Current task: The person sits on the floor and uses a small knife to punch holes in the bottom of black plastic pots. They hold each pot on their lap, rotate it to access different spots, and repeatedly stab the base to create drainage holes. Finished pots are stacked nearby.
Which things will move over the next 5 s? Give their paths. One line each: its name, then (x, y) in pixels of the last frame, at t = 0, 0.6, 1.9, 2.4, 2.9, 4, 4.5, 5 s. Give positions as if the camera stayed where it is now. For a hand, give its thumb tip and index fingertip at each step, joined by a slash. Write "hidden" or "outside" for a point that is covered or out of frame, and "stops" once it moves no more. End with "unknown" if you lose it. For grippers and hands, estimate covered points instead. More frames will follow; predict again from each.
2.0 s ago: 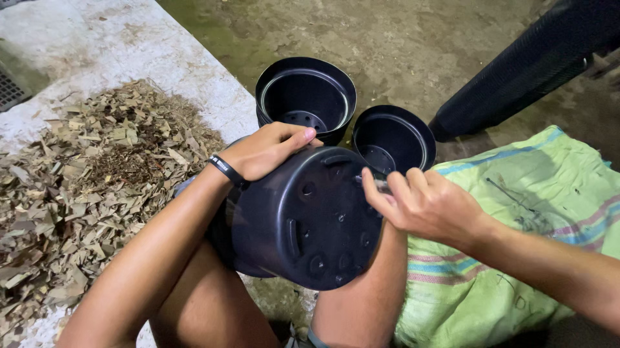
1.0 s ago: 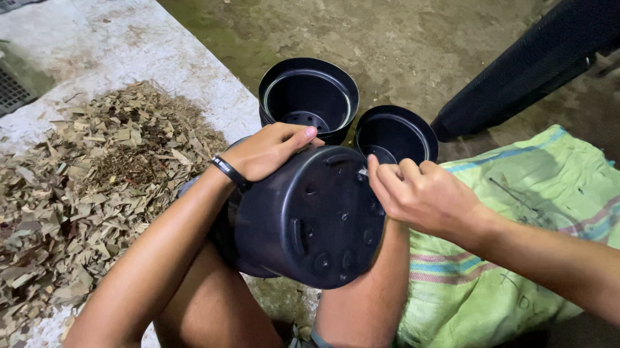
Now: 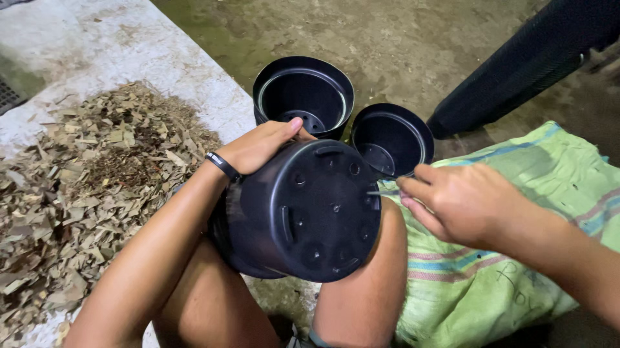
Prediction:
small knife: (390, 192) (388, 206) (381, 203) (377, 198) (377, 196) (379, 199) (379, 210) (380, 205)
left hand: (299, 119)/(316, 145) (301, 122)/(320, 146) (300, 120)/(316, 145) (304, 123)/(310, 142) (302, 121)/(311, 142) (306, 128)/(312, 141) (311, 135)/(309, 147) (308, 124)/(316, 143)
right hand: (411, 207)/(400, 182) (420, 224)/(398, 198) (412, 219)/(386, 194) (406, 217)/(383, 189) (399, 210)/(392, 193) (390, 204)/(395, 197) (377, 201)/(383, 220) (414, 211)/(395, 185)

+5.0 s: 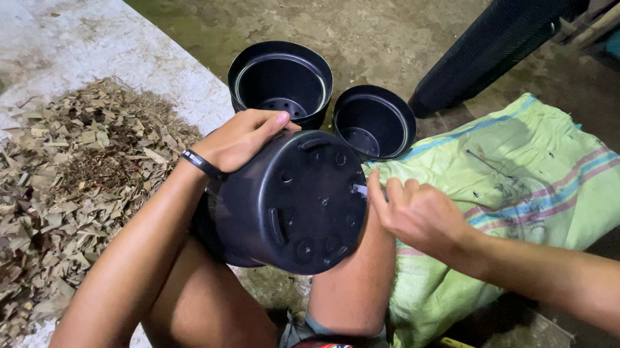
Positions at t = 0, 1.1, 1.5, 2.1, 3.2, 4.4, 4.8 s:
small knife: (366, 191) (367, 194) (368, 193) (370, 188) (360, 189) (351, 180) (348, 183)
left hand: (287, 114)/(297, 133) (289, 118)/(295, 134) (287, 115)/(297, 135) (285, 113)/(295, 130) (270, 109)/(285, 132) (276, 119)/(280, 136) (276, 119)/(284, 138)
right hand: (401, 195)/(380, 170) (371, 199)/(377, 201) (370, 193)/(369, 205) (372, 186)/(372, 197) (384, 203)/(364, 186) (349, 179)/(356, 190) (375, 192)/(375, 185)

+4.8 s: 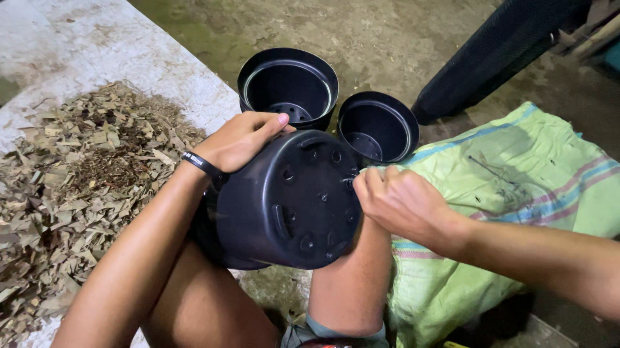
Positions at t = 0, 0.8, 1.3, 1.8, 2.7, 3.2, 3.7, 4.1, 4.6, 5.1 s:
small knife: (354, 181) (368, 186) (386, 208) (377, 220) (367, 216) (372, 224) (365, 213) stops
left hand: (285, 117)/(291, 136) (289, 116)/(289, 134) (286, 110)/(305, 132) (280, 106)/(297, 132) (278, 108)/(286, 138) (284, 108)/(295, 137) (284, 112)/(289, 139) (282, 111)/(289, 137) (290, 124)/(291, 136) (290, 120)/(292, 131)
right hand: (380, 190)/(380, 183) (368, 181)/(371, 191) (398, 227)/(398, 206) (407, 237)/(386, 212) (376, 222)/(379, 205) (388, 239)/(383, 218) (371, 225)/(373, 206) (365, 222)/(362, 202) (373, 226)/(384, 211) (397, 229)/(370, 201)

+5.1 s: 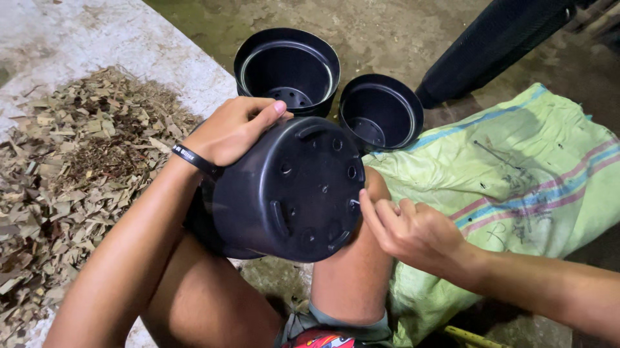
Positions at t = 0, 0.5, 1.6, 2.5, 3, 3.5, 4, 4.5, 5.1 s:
small knife: (359, 204) (365, 205) (359, 216) (357, 214) (357, 218) (368, 218) (361, 209) stops
left hand: (282, 106)/(286, 117) (283, 107)/(286, 120) (289, 109)/(284, 127) (283, 104)/(291, 119) (288, 106)/(294, 121) (287, 104)/(295, 119) (282, 101)/(290, 117) (280, 101)/(288, 117) (273, 95)/(286, 115)
right hand: (396, 219)/(368, 190) (368, 205)/(371, 213) (367, 229)/(380, 222) (362, 221)/(367, 227) (361, 226)/(370, 226) (372, 226)/(372, 231) (360, 214)/(364, 210) (363, 209)/(364, 224) (376, 228)/(368, 201)

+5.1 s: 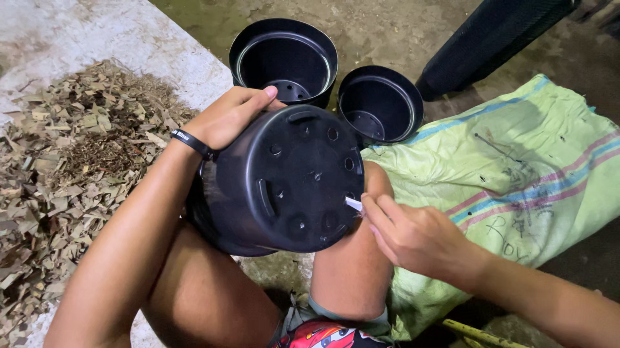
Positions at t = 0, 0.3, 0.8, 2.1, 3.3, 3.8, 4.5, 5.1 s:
black plastic pot: (277, 181) (278, 181) (278, 180) (284, 180) (300, 168) (316, 199) (316, 199) (290, 177)
small knife: (359, 207) (357, 203) (360, 194) (381, 197) (370, 91) (364, 97) (308, 139) (380, 106)
left hand: (272, 89)/(286, 110) (273, 89)/(281, 114) (275, 92)/(283, 111) (276, 86)/(296, 113) (265, 116)/(272, 80) (284, 85)/(317, 104) (306, 102)/(306, 109) (251, 104)/(238, 112)
right hand: (377, 222)/(369, 195) (363, 214)/(364, 189) (365, 206)/(380, 196) (399, 212)/(401, 223) (359, 137)/(344, 103) (363, 140)/(347, 114) (336, 160)/(306, 137) (365, 120)/(382, 109)

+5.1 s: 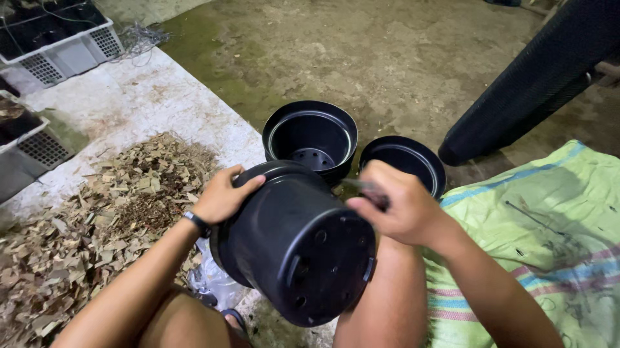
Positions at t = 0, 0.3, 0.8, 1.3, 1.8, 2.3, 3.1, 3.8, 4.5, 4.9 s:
black plastic pot: (293, 244) (278, 247) (290, 248) (291, 249) (285, 248) (284, 245) (281, 243) (283, 245) stops
small knife: (366, 189) (396, 224) (368, 226) (365, 227) (364, 230) (350, 221) (355, 226) stops
left hand: (260, 179)/(250, 183) (232, 196)/(224, 197) (242, 199)/(233, 206) (244, 195)/(225, 190) (236, 200)/(238, 201) (241, 213)/(239, 191) (238, 213)/(235, 192) (242, 210)/(232, 195) (243, 210)/(239, 196) (244, 209)/(241, 195)
right hand: (353, 202)/(368, 192) (394, 233)/(392, 223) (377, 233)/(378, 224) (370, 240)/(369, 223) (384, 251)/(365, 221) (386, 248)/(359, 214) (376, 245)/(363, 222) (375, 248)/(365, 223) (354, 240)/(368, 234) (359, 238)/(363, 230)

